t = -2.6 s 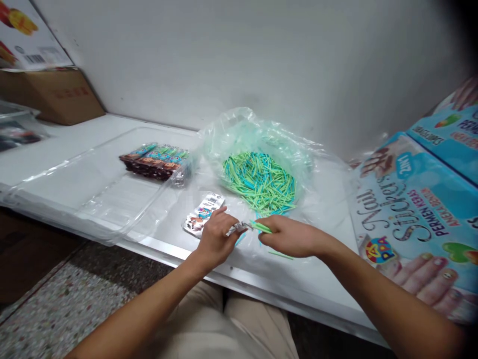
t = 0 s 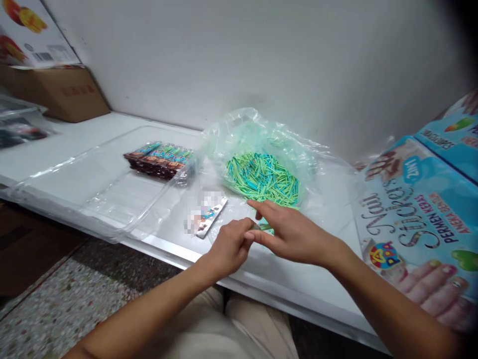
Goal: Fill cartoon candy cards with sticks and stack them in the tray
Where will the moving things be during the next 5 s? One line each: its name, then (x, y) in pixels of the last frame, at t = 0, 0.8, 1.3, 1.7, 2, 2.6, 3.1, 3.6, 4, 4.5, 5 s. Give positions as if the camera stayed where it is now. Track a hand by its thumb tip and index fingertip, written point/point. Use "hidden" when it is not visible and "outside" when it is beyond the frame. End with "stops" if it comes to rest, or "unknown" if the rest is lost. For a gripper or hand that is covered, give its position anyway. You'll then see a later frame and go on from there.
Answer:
cartoon candy card: (254, 227) (231, 226) (186, 150) (181, 152) (183, 156) (180, 160) hidden hidden hidden hidden hidden
bundle of green and blue sticks: (264, 228) (230, 216) (185, 137) (184, 147) (188, 152) (183, 154) hidden hidden hidden hidden hidden
single blue stick: hidden hidden (238, 245) (238, 245) (238, 245) (238, 245) (238, 245) (238, 245) (230, 243) (238, 258) hidden
left hand: (255, 233)/(256, 240) (232, 191)/(239, 197) (191, 145)/(189, 149) (184, 147)/(178, 135) (191, 157)/(187, 145) (184, 107)/(181, 104) (220, 204)/(217, 203) (216, 215)/(218, 216) (218, 209)/(214, 211) (214, 203)/(214, 203) unknown
right hand: (249, 236)/(245, 205) (237, 229)/(229, 232) (253, 206)/(252, 198) (266, 217)/(262, 213) (265, 217)/(262, 214) (260, 210)/(260, 219) (264, 229)/(265, 236) (268, 234)/(267, 239) (239, 242)/(238, 242) (245, 254)/(245, 255) (278, 220)/(281, 230)

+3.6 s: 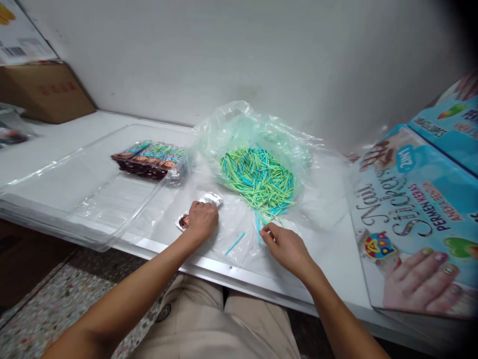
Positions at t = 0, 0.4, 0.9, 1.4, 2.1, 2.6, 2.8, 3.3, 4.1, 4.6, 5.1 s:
cartoon candy card: hidden (214, 203) (213, 203) (211, 209) (207, 222) (227, 227) stops
bundle of green and blue sticks: hidden hidden hidden hidden (265, 224) (268, 249) (281, 231) (278, 227) (260, 228) (258, 227) (269, 227)
single blue stick: (235, 243) (227, 242) (235, 256) hidden hidden hidden hidden hidden hidden hidden hidden
left hand: (212, 213)/(213, 214) (213, 208)/(209, 210) (208, 202)/(208, 202) unknown
right hand: (264, 231)/(263, 235) (236, 240)/(234, 240) (242, 251)/(242, 253) (274, 215)/(278, 225) (274, 234)/(274, 229) (287, 255)/(281, 255) (288, 240)/(287, 239) (285, 233)/(286, 234) (258, 220)/(262, 218) (259, 230)/(261, 230) (273, 211)/(270, 223)

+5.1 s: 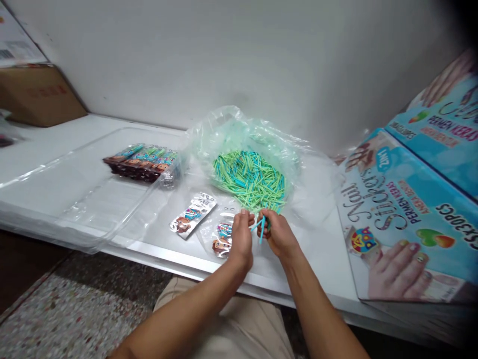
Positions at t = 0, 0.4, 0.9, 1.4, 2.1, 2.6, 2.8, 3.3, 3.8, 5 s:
bundle of green and blue sticks: (260, 225) (263, 226) (268, 225) (264, 234) (269, 236) (265, 239) (265, 240) (267, 241) (267, 242) (266, 232)
left hand: (244, 210)/(251, 213) (231, 207)/(243, 206) (259, 214)/(261, 222) (254, 228)/(256, 224) (263, 229)/(264, 229) (264, 232)/(259, 234) (259, 236)/(267, 230) (270, 238)/(270, 240) (267, 242)/(275, 239) (267, 237)/(270, 239)
right hand: (263, 209)/(261, 221) (261, 216)/(254, 215) (259, 222)/(261, 244) (254, 233)/(258, 256) (257, 235)/(261, 259) (254, 240)/(258, 262) (253, 242)/(259, 263) (255, 245)/(259, 262) (254, 245)/(259, 263) (265, 238)/(261, 240)

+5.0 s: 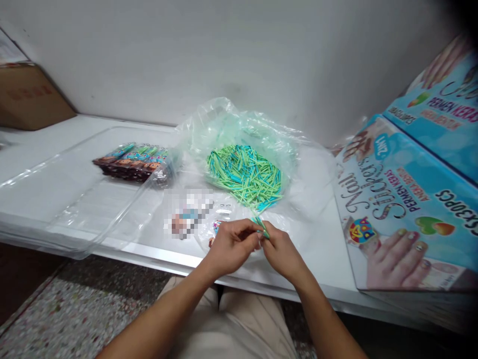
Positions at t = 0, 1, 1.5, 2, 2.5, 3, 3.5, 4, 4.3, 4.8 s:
cartoon candy card: (219, 225) (219, 225) (223, 228) (210, 240) (220, 242) (231, 237) (219, 231) (205, 224) stops
bundle of green and blue sticks: (261, 228) (242, 216) (235, 211) (240, 223) (252, 224) (243, 235) (229, 227) (209, 216) (206, 215) (205, 211)
left hand: (261, 234)/(265, 235) (276, 231)/(282, 225) (224, 232)/(222, 224) (224, 215)/(229, 218) (239, 229)/(232, 234) (228, 233)/(234, 235) (241, 238)/(243, 238) (216, 198)/(225, 200) (210, 193)/(221, 197) (210, 190)/(217, 180)
right hand: (261, 234)/(257, 236) (251, 246)/(243, 248) (227, 215)/(237, 222) (230, 229)/(232, 232) (246, 232)/(234, 211) (250, 241)/(238, 215) (206, 235)/(209, 208) (214, 234)/(208, 234) (213, 239)/(207, 242) (211, 226)/(208, 228)

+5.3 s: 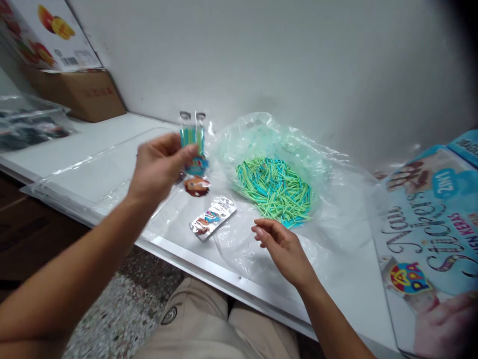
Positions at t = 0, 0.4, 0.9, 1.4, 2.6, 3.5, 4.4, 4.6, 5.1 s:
bundle of green and blue sticks: (193, 141) (194, 148) (195, 153) (196, 157) (196, 157) hidden hidden hidden hidden
cartoon candy card: (212, 217) (212, 217) (212, 217) (213, 217) (245, 261) (250, 253) (256, 257) stops
bundle of green and blue sticks: hidden hidden hidden hidden (287, 221) (286, 225) (287, 220) (296, 225) (282, 227)
left hand: (202, 148)/(197, 142) (197, 150)/(191, 138) (204, 162)/(205, 155) (199, 138)/(196, 126) (253, 233)/(251, 240) (257, 224)/(257, 213) (285, 215)/(286, 217) (275, 211)/(274, 217) (277, 220)/(276, 215)
right hand: (257, 228)/(253, 223) (263, 233)/(259, 230) (255, 230)/(251, 229) (230, 206)/(238, 212) (294, 227)/(288, 223) (290, 220)/(287, 220) (285, 226)/(288, 232) (288, 216)/(290, 224) (298, 202)/(287, 214)

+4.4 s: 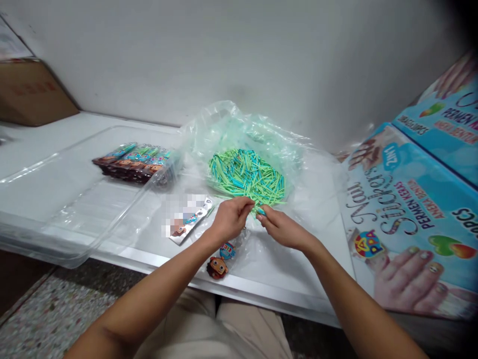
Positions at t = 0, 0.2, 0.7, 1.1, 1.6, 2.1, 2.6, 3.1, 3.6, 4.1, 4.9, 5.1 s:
bundle of green and blue sticks: (260, 210) (267, 214) (254, 218) (253, 219) (268, 214) (281, 208) (267, 223) (257, 227) (255, 232) (253, 238) (255, 241) (257, 240)
left hand: (255, 206)/(258, 207) (246, 203)/(247, 209) (248, 212)/(248, 207) (225, 205)/(240, 203) (233, 201)/(237, 197) (258, 227)/(256, 227) (235, 209)/(244, 204) (249, 222)/(250, 224) (245, 231)/(247, 226) (247, 233)/(250, 230) (250, 234)/(255, 233) (255, 236)/(262, 235)
right hand: (258, 217)/(261, 222) (259, 206)/(262, 213) (265, 192)/(258, 204) (258, 203)/(254, 211) (278, 191)/(270, 204) (277, 197)/(272, 206) (265, 211)/(258, 217) (250, 229)/(249, 240) (248, 236)/(249, 251) (248, 239)/(249, 255) stops

